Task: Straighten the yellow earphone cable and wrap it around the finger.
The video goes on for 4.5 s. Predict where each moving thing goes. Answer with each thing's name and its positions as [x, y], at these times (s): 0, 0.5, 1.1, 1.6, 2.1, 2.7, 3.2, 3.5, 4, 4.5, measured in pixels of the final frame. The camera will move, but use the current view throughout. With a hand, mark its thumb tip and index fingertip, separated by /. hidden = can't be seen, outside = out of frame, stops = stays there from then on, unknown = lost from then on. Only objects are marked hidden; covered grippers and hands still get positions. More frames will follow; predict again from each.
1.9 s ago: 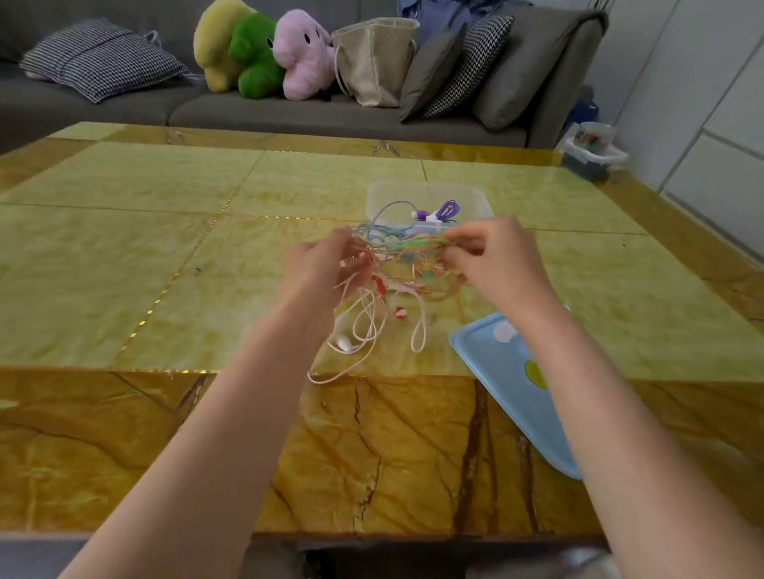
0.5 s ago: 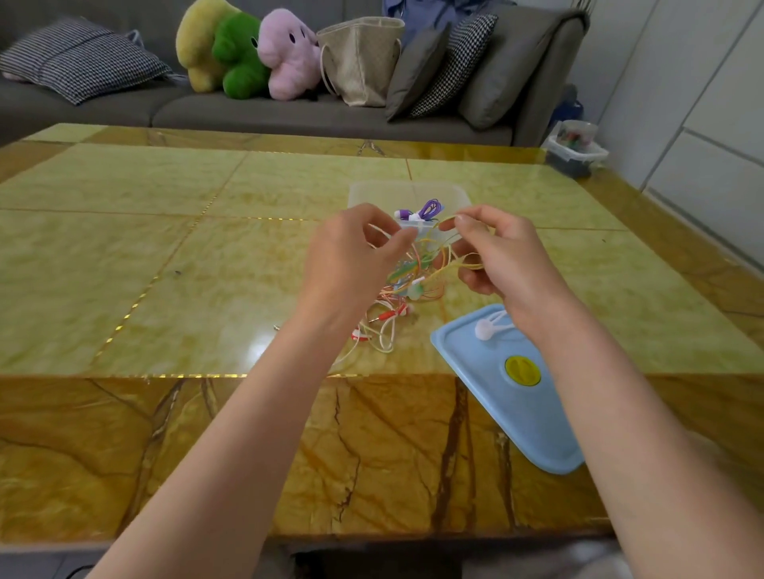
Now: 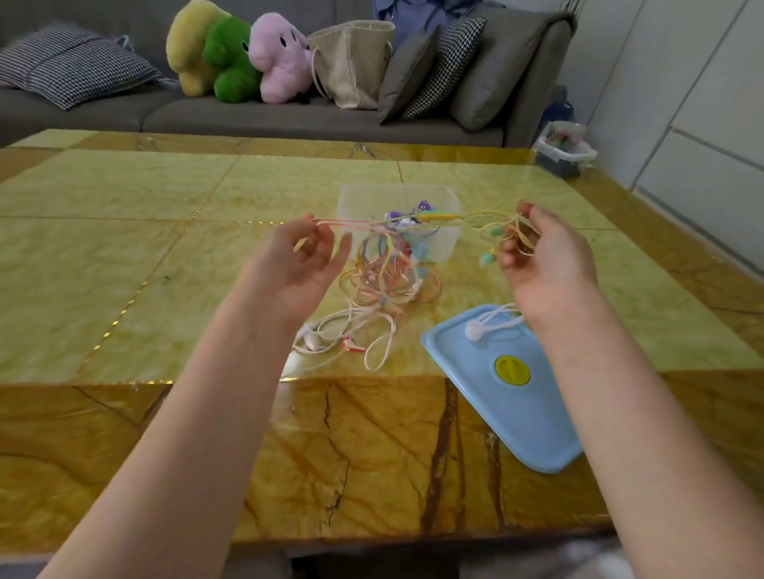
yellow earphones with green earbuds: [492, 230] [459, 242] [450, 216] [511, 214] [437, 247] [452, 265] [430, 304] [399, 280] [457, 246] [437, 266]
tangle of red, pink and white earphones: [372, 293] [379, 306] [390, 323] [387, 314] [348, 310] [352, 314] [349, 308] [352, 321] [346, 305] [343, 311]
light blue earphones: [403, 253] [396, 285] [419, 283] [404, 289] [349, 284] [384, 292] [368, 300] [358, 278] [338, 239] [339, 259]
left hand: [323, 224]/[317, 219] [382, 241]/[386, 219] [439, 276]/[410, 241] [394, 282]/[367, 272] [304, 276]/[322, 254] [367, 274]/[389, 265] [354, 299]/[371, 275] [368, 293]/[364, 230] [309, 274]/[320, 198] [294, 242]/[295, 214]
right hand: [526, 213]/[518, 209] [452, 218]/[463, 213] [454, 176]/[451, 185] [528, 171]/[539, 189] [457, 215]/[469, 211] [450, 243]/[462, 261] [412, 259]/[411, 230] [396, 260]/[393, 272] [530, 180]/[511, 188] [476, 224]/[456, 228]

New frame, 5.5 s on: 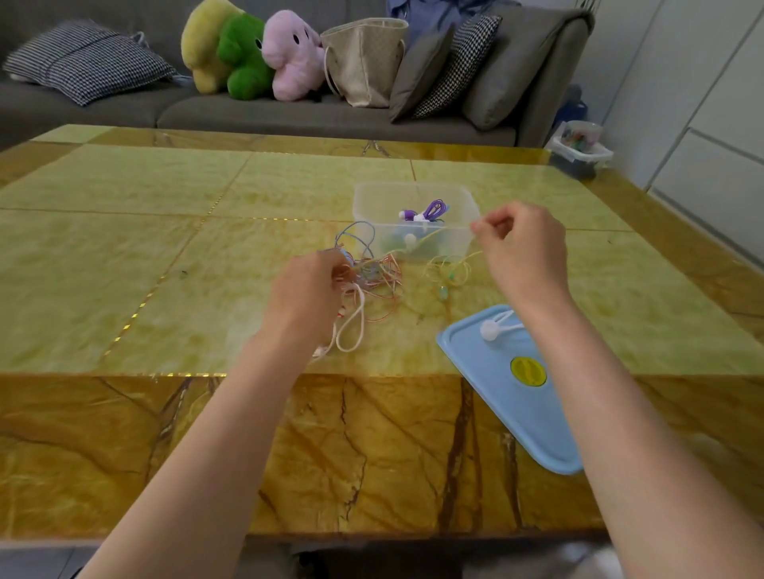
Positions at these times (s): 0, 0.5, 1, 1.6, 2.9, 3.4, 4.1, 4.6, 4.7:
yellow earphones with green earbuds: [449, 265] [442, 286] [441, 269] [463, 227] [406, 241] [404, 273] [438, 268] [446, 256] [449, 251]
tangle of red, pink and white earphones: [361, 293] [357, 293] [332, 287] [277, 290] [289, 294] stops
light blue earphones: [361, 253] [358, 255] [357, 248] [326, 242] [362, 253] [357, 269] [360, 301] [355, 309] [366, 277]
left hand: [324, 274]/[348, 265] [350, 282]/[357, 245] [365, 290]/[368, 261] [337, 287]/[315, 237] [357, 222]/[369, 234] [373, 238]/[376, 247] [382, 228]/[382, 266] [395, 259]/[390, 268] [382, 223]/[391, 242]
right hand: [480, 213]/[478, 220] [471, 267]/[473, 261] [400, 299]/[404, 300] [546, 171]/[527, 180] [458, 218]/[444, 235] [412, 260]/[389, 246] [447, 201]/[443, 224] [448, 210]/[444, 196] [449, 209]/[446, 195]

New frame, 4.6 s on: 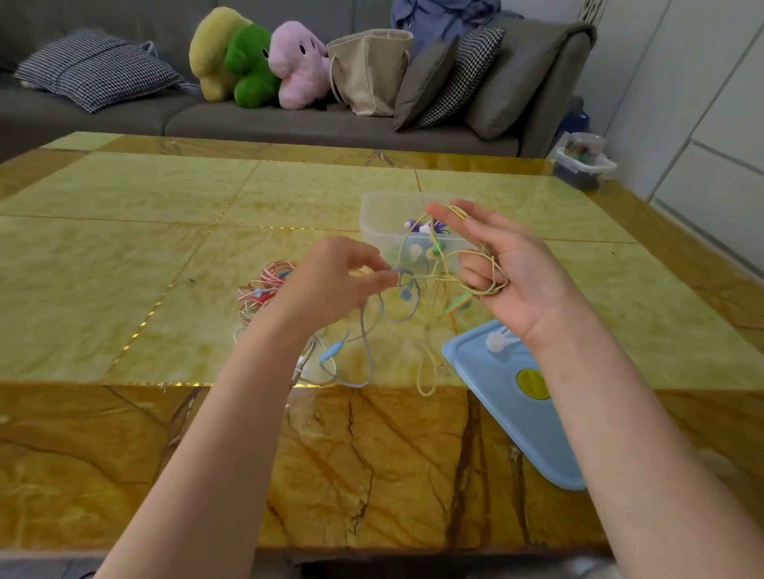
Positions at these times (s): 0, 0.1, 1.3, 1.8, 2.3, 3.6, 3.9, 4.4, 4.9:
yellow earphones with green earbuds: [454, 269] [457, 264] [472, 232] [457, 247] [468, 244] [459, 253] [496, 269] [513, 255] [438, 270]
light blue earphones: [364, 322] [377, 291] [410, 268] [396, 279] [341, 318] [296, 330] stops
left hand: [403, 271]/[397, 280] [391, 237]/[400, 255] [347, 250]/[303, 231] [406, 183]/[425, 201] [353, 226]/[372, 246] [401, 215]/[423, 228] [477, 248]/[469, 250] [455, 275]/[455, 266] [425, 238]/[433, 233]
right hand: [456, 224]/[452, 210] [457, 223]/[453, 209] [477, 209]/[457, 181] [462, 236]/[442, 217] [484, 219]/[465, 196] [488, 227]/[495, 223] [555, 217]/[542, 231] [591, 207]/[586, 187] [506, 243]/[504, 246]

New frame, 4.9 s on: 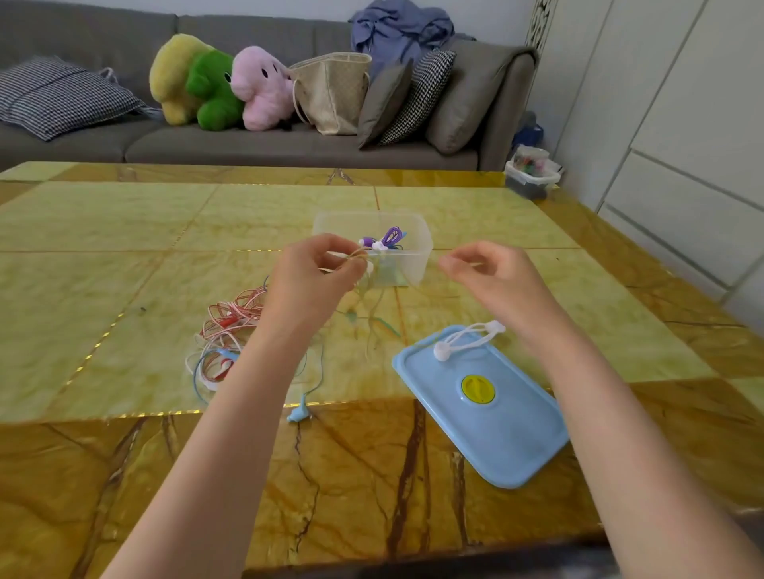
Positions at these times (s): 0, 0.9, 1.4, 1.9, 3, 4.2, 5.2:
yellow earphones with green earbuds: [376, 286] [396, 254] [390, 291] [408, 281] [396, 295] [401, 300] [399, 283]
left hand: [362, 258]/[366, 253] [315, 244]/[325, 238] [367, 244]/[382, 271] [375, 258]/[373, 277] [393, 269]/[398, 265] [407, 267]/[399, 261] [388, 273]/[399, 271]
right hand: [437, 258]/[438, 261] [559, 215]/[547, 224] [413, 251]/[394, 247] [452, 234]/[455, 237] [422, 259]/[417, 247] [441, 251]/[450, 238] [457, 243]/[459, 244]

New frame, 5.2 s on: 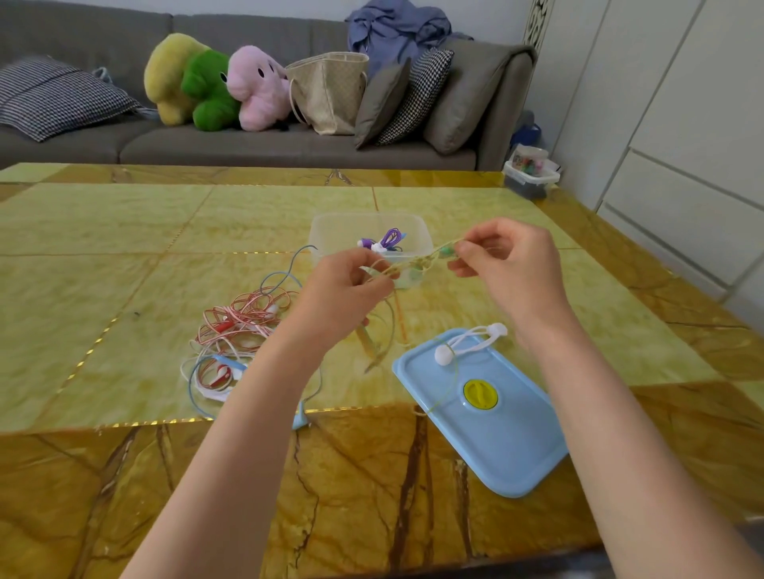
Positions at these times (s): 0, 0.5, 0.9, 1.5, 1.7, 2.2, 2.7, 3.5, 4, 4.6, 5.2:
yellow earphones with green earbuds: [400, 286] [392, 294] [398, 288] [393, 311] [394, 301] [385, 290] [397, 292] [390, 302] [385, 301] [425, 283] [425, 297]
left hand: [389, 277]/[400, 274] [398, 261]/[398, 256] [402, 251]/[404, 247] [408, 260]/[417, 283] [400, 260]/[410, 273] [400, 248]/[397, 262] [404, 273]/[417, 267] [396, 257]/[414, 256] [386, 254]/[401, 264] [398, 278]/[385, 270] [434, 271]/[436, 248]
right hand: [458, 246]/[461, 246] [420, 275]/[428, 249] [433, 263]/[423, 258] [424, 263]/[425, 261] [455, 241]/[460, 238] [420, 257]/[411, 265] [427, 254]/[418, 238] [419, 255]/[409, 255] [419, 276]/[417, 276] [493, 234]/[490, 242] [462, 231]/[462, 234]

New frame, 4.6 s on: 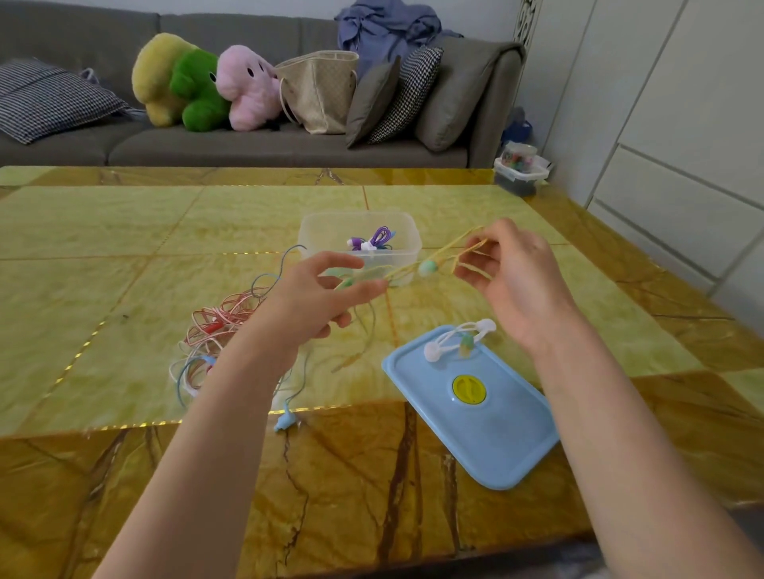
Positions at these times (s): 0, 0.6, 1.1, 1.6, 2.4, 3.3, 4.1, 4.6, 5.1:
yellow earphones with green earbuds: [412, 281] [411, 295] [415, 295] [420, 294] [399, 287] [393, 304] [380, 283] [357, 295] [342, 300]
left hand: [385, 276]/[373, 269] [419, 268]/[419, 246] [426, 304]/[424, 277] [418, 304]/[412, 289] [396, 267]/[391, 268] [386, 223]/[398, 245] [347, 229]/[348, 243] [386, 252]/[389, 262] [356, 236]/[355, 240]
right hand: [478, 231]/[475, 239] [447, 229]/[446, 232] [436, 232]/[434, 236] [448, 229]/[448, 231] [442, 232]/[441, 232] [404, 234]/[404, 232] [414, 248]/[412, 251] [427, 235]/[425, 240] [402, 275]/[404, 271]

